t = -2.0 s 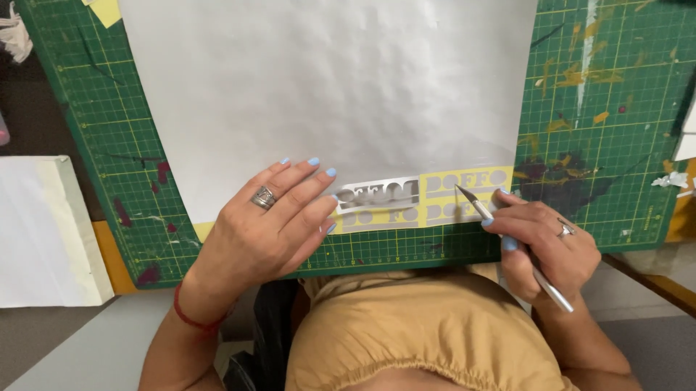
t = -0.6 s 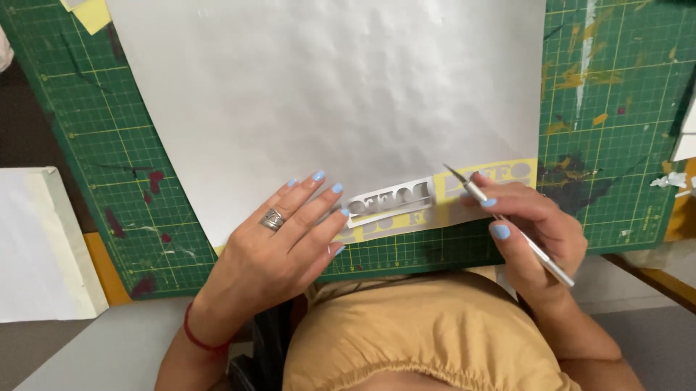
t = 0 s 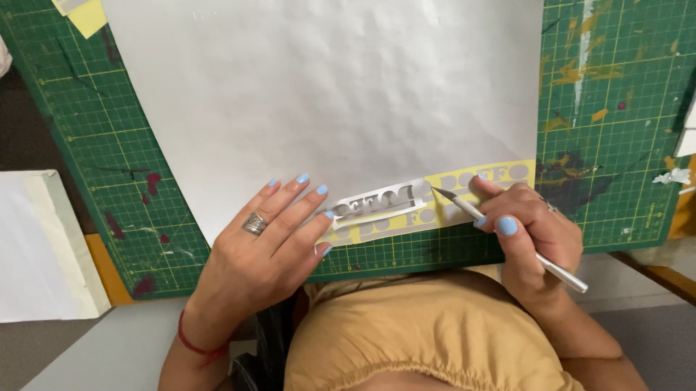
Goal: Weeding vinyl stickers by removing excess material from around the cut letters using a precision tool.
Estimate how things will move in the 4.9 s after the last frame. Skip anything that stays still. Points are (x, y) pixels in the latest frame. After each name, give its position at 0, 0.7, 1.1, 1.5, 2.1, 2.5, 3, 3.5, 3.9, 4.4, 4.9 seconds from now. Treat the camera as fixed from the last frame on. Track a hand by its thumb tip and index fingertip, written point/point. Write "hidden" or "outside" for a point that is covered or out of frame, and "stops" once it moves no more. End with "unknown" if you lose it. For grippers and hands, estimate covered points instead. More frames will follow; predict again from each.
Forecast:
silver craft knife: (509, 239) (507, 239) (503, 242) (487, 238) (479, 241) (481, 245) (474, 245) (479, 244) (479, 243) (478, 243) (481, 248)
strip of excess vinyl with letter cutouts: (377, 202) (360, 206) (358, 206) (358, 207) (356, 208) (354, 209) (352, 208) (350, 210) (344, 211) (334, 212) (330, 212)
left hand: (328, 238)/(327, 219) (304, 241)/(302, 225) (303, 243)/(300, 226) (302, 244)/(301, 227) (303, 245)/(299, 230) (300, 245)/(297, 231) (298, 246)/(294, 231) (294, 245)/(292, 232) (285, 246)/(283, 231) (272, 248)/(269, 231) (270, 251)/(266, 232)
right hand: (507, 218)/(484, 226) (505, 218)/(485, 227) (500, 225)/(484, 233) (480, 224)/(465, 227) (470, 229)/(457, 232) (472, 230)/(459, 234) (464, 234)/(452, 235) (468, 228)/(456, 231) (468, 227)/(457, 231) (469, 229)/(457, 229) (473, 236)/(460, 235)

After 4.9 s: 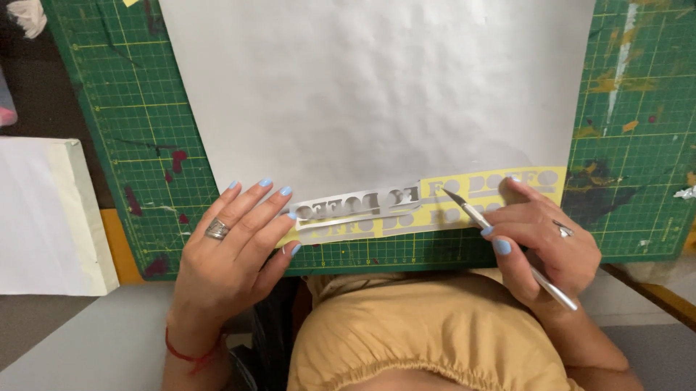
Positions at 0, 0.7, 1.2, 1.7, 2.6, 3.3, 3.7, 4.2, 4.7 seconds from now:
silver craft knife: (509, 249) (494, 248) (488, 247) (488, 247) (491, 250) (483, 248) stops
right hand: (503, 235)/(486, 235) (486, 234)/(473, 235) (480, 234)/(469, 235) (479, 237)/(468, 236) (483, 238)/(470, 238) (476, 240)/(467, 236) (478, 238)/(468, 236) (477, 237)/(468, 233) (477, 243)/(465, 241)

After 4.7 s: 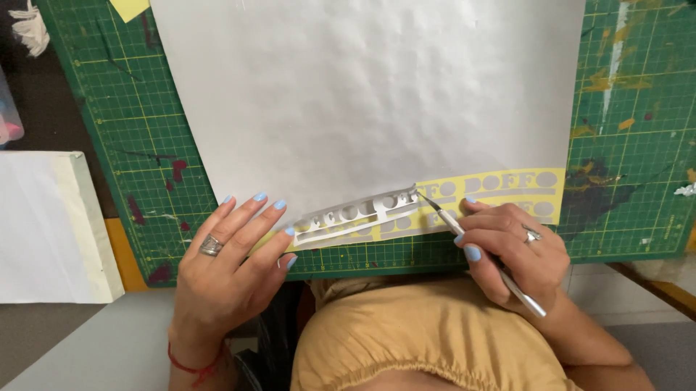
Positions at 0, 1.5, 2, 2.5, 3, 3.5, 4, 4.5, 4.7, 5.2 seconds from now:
silver craft knife: (481, 253) (475, 232) (473, 225) (474, 243) (479, 251) (475, 249) (469, 250) (464, 249) (455, 256) (447, 251)
large silver vinyl sheet with cut letters: (372, 109) (374, 110) (379, 109) (377, 111) (381, 112) (388, 115) stops
strip of excess vinyl with letter cutouts: (355, 212) (344, 211) (340, 214) (338, 215) (331, 214) (315, 216) (305, 216) (292, 217) stops
left hand: (289, 251)/(290, 236) (279, 250)/(277, 233) (272, 256)/(271, 236) (272, 255)/(270, 237) (263, 256)/(259, 236) (238, 258)/(233, 239) (226, 255)/(219, 237) (201, 242)/(198, 237) (192, 238)/(194, 237) (184, 235)/(190, 235)
right hand: (473, 244)/(461, 242) (449, 252)/(447, 214) (449, 232)/(447, 200) (466, 273)/(456, 210) (473, 236)/(458, 237) (466, 231)/(454, 236) (454, 238)/(449, 236) (451, 239)/(447, 240) (441, 248)/(435, 248) (430, 242)/(426, 241)

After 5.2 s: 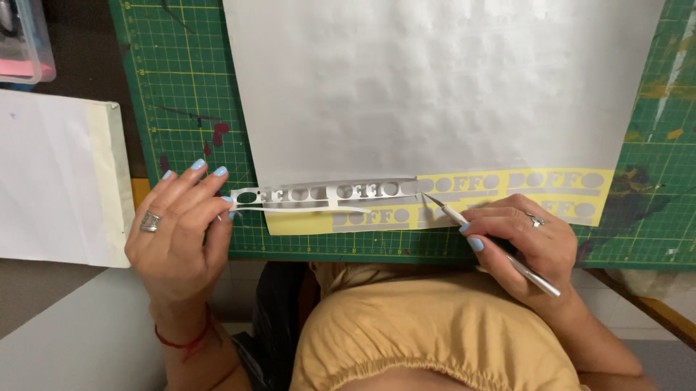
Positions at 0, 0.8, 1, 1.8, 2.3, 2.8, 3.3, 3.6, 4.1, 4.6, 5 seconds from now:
silver craft knife: (492, 243) (496, 248) (491, 247) (510, 273) (470, 261) (462, 267) (460, 270) (463, 270) (465, 266) (476, 263) (471, 259)
strip of excess vinyl with letter cutouts: (325, 194) (320, 200) (318, 202) (316, 201) (312, 201) stops
left hand: (221, 203)/(226, 203) (212, 206)/(219, 209) (206, 209)/(215, 211) (208, 213)/(215, 212) (206, 211)/(210, 210) (208, 212)/(212, 211) (218, 221)/(217, 220) (218, 218)/(219, 218) (217, 219)/(219, 217) (206, 221)/(208, 222) (205, 221)/(206, 223)
right hand: (475, 233)/(469, 232) (478, 238)/(471, 237) (475, 237)/(466, 237) (465, 269)/(473, 256) (434, 237)/(432, 233) (427, 239)/(432, 239) (428, 239)/(435, 243) (430, 240)/(435, 243) (429, 238)/(434, 238) (443, 236)/(437, 237) (435, 238)/(431, 236)

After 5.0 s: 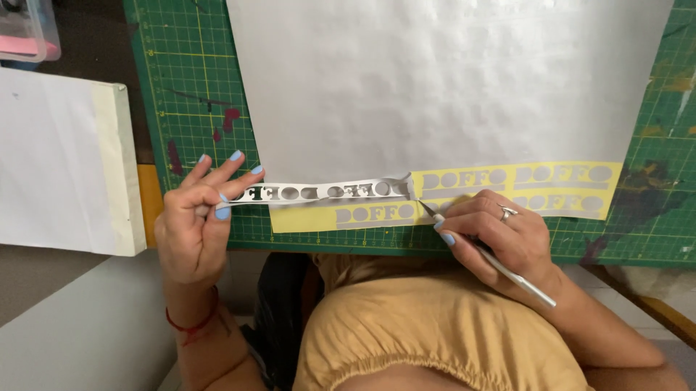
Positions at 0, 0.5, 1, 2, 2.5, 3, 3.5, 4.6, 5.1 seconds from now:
silver craft knife: (486, 252) (489, 253) (491, 251) (503, 247) (505, 243) (508, 247) (488, 248) (495, 243) (488, 240)
large silver vinyl sheet with cut letters: (445, 97) (445, 97) (445, 97) (464, 94) stops
strip of excess vinyl with letter cutouts: (321, 193) (319, 194) (309, 190) (335, 200) (319, 203) (306, 207) (310, 209) (314, 208) (307, 210)
left hand: (215, 209)/(215, 211) (215, 207)/(215, 214) (205, 204)/(210, 213) (237, 217)/(238, 219) (212, 223)/(213, 226) (198, 233)/(192, 234) (201, 237)/(199, 238) (205, 236)/(207, 238) (193, 239)/(194, 237)
right hand: (448, 231)/(445, 229) (451, 232)/(446, 229) (455, 229)/(448, 229) (473, 221)/(466, 222) (475, 213)/(469, 217) (474, 219)/(469, 224) (454, 231)/(450, 224) (466, 222)/(458, 223) (459, 221)/(452, 218)

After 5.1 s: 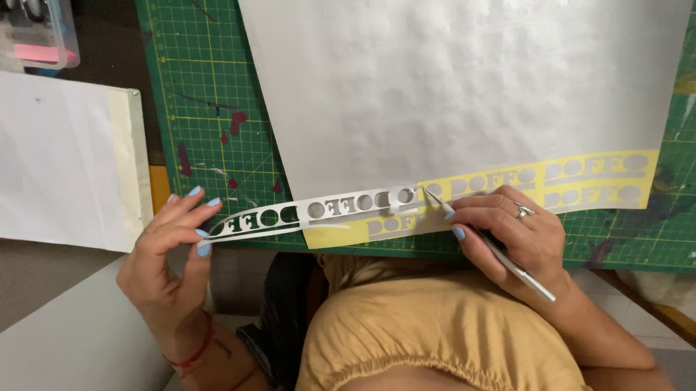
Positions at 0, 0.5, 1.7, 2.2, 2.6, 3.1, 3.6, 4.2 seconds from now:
strip of excess vinyl with letter cutouts: (310, 212) (311, 213) (307, 214) (296, 216) (290, 218) (295, 219) stops
left hand: (200, 239)/(201, 237) (203, 242)/(203, 241) (195, 241)/(196, 241) (174, 246)/(175, 245) (165, 247)/(167, 248) (178, 248)/(181, 246) stops
right hand: (459, 224)/(453, 221) (450, 237)/(447, 229) (458, 229)/(451, 225) (458, 229)/(450, 225) (462, 229)/(454, 228) (454, 235)/(450, 235) (452, 227)/(447, 227) (450, 224)/(446, 227)

